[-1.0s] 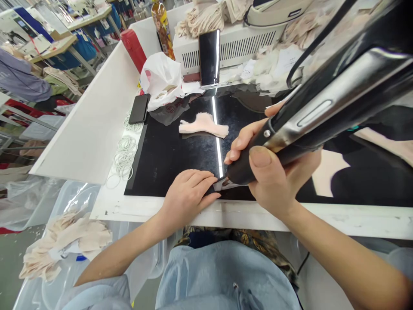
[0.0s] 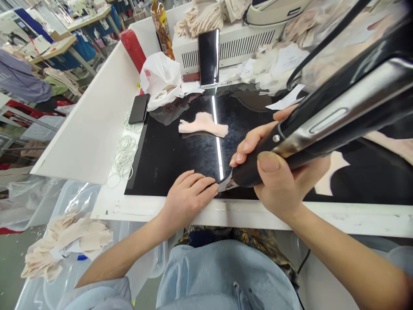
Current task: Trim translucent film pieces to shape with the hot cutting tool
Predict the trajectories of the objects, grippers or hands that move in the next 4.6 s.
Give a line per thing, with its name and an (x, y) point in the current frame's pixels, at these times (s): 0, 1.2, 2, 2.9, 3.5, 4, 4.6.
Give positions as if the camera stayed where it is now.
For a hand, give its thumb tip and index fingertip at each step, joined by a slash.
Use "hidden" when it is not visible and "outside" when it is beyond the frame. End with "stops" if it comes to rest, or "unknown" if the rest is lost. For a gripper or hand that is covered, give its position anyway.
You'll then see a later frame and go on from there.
black and silver hot cutting tool: (336, 114) (304, 113) (336, 105) (399, 61) (376, 73) (383, 89) (392, 104)
translucent film piece: (225, 183) (225, 188) (229, 187) (251, 176) (249, 176) (248, 180) (239, 186)
left hand: (213, 192)/(218, 188) (216, 203)/(221, 193) (215, 195)/(222, 189) (236, 198)/(247, 166) (237, 202)/(247, 166) (237, 207)/(249, 166) (236, 207)/(248, 166)
right hand: (250, 157)/(281, 124) (230, 155)/(254, 122) (248, 157)/(272, 115) (282, 112)/(315, 80) (278, 120)/(305, 91) (277, 132)/(304, 101) (276, 151)/(301, 115)

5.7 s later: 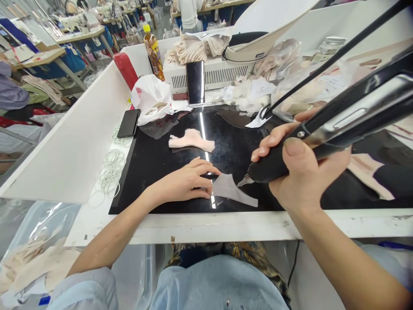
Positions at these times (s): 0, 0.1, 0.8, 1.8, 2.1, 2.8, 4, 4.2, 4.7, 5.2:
black and silver hot cutting tool: (348, 114) (350, 114) (335, 105) (297, 125) (294, 127) (321, 109) (311, 111) (307, 112) (304, 121) (297, 138)
translucent film piece: (227, 188) (224, 187) (220, 188) (213, 191) (214, 191) (213, 186) stops
left hand: (212, 196)/(208, 197) (208, 194)/(204, 194) (230, 210)/(232, 179) (221, 210)/(230, 180) (223, 204)/(231, 179) (219, 208)/(224, 185) (219, 212)/(220, 187) stops
right hand: (277, 142)/(299, 120) (280, 142)/(300, 120) (261, 138)/(283, 119) (229, 159)/(248, 137) (228, 163)/(245, 139) (255, 135)/(275, 118) (246, 138)/(268, 119) (246, 138)/(268, 120) (243, 148)/(262, 128) (238, 158)/(257, 137)

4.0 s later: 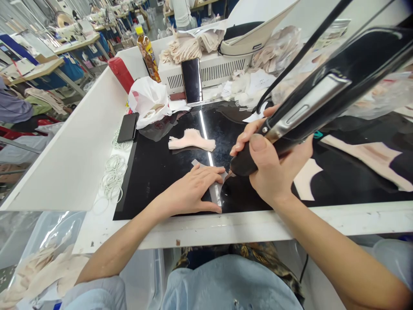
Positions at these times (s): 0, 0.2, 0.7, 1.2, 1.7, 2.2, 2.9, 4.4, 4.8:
black and silver hot cutting tool: (316, 102) (311, 104) (308, 113) (302, 133) (307, 134) (306, 135) (315, 139) (311, 129) (317, 137)
translucent film piece: (216, 186) (217, 186) (217, 187) (215, 187) (215, 188) (215, 189) (217, 181) (223, 192) (225, 191)
left hand: (223, 213)/(224, 187) (224, 214)/(223, 188) (224, 214)/(224, 188) (221, 214)/(225, 186) (223, 216)/(224, 186) (221, 215)/(224, 185) (218, 191)/(224, 179) (225, 201)/(232, 192) (223, 199)/(232, 190)
right hand: (246, 136)/(269, 114) (246, 136)/(269, 115) (243, 147)/(263, 124) (238, 158)/(258, 134) (250, 162)/(267, 134) (241, 165)/(260, 136) (251, 169)/(270, 139) (252, 157)/(273, 130) (259, 162)/(279, 133)

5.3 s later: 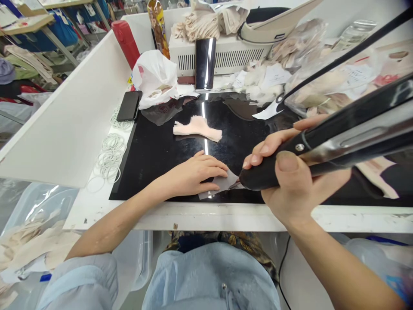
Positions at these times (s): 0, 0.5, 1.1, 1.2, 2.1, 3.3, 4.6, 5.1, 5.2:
black and silver hot cutting tool: (348, 135) (371, 111) (356, 125) (355, 129) (380, 124) outside outside outside outside
translucent film piece: (223, 183) (226, 174) (224, 175) (224, 174) (227, 175) (232, 177) (223, 176) (220, 175) (217, 172)
left hand: (221, 188)/(230, 180) (218, 197)/(232, 182) (216, 197)/(229, 183) (215, 197)/(227, 183) (217, 199)/(225, 187) (221, 190)/(232, 185) (216, 169)/(218, 162) (216, 166)/(216, 169) (216, 164)/(213, 166)
right hand: (271, 155)/(300, 126) (277, 139)/(310, 118) (267, 151)/(294, 126) (263, 156)/(290, 129) (287, 147)/(319, 122) (317, 131)/(342, 117) (328, 125)/(365, 106) (238, 169)/(230, 156) (229, 167)/(223, 160)

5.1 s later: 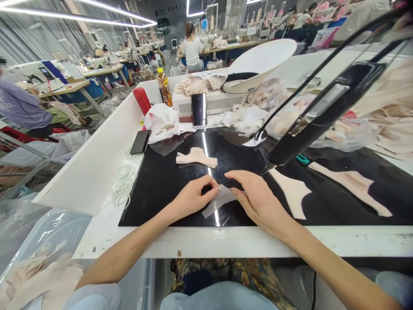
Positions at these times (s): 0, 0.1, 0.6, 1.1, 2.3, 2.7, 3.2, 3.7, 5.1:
translucent film piece: (221, 197) (218, 195) (200, 158) (195, 154) hidden hidden hidden hidden hidden
beige fabric piece: (292, 189) (292, 189) (292, 189) (292, 189) (292, 189) (292, 189) (292, 189) (292, 187) (323, 134)
left hand: (217, 189)/(217, 192) (216, 187)/(214, 189) (196, 160)/(193, 154) (191, 154)/(190, 157) (281, 209)/(285, 204) (283, 215)/(283, 205) (286, 216)/(285, 206) (285, 215)/(287, 202) (288, 217)/(289, 206)
right hand: (235, 191)/(226, 179) (228, 190)/(221, 183) (208, 161)/(205, 163) (198, 156)/(199, 160) (295, 202)/(287, 203) (300, 199)/(295, 203) (300, 202)/(291, 204) (303, 201)/(294, 205) (338, 120)/(333, 126)

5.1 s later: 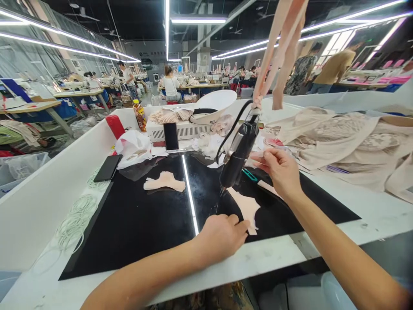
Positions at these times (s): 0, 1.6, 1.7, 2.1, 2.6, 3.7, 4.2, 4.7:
beige fabric piece: (259, 160) (285, 195) stops
left hand: (247, 236)/(247, 224) (192, 215)/(189, 216) (189, 214)/(188, 216) (185, 215)/(184, 218) (186, 212)/(188, 212) (181, 204)/(179, 200) stops

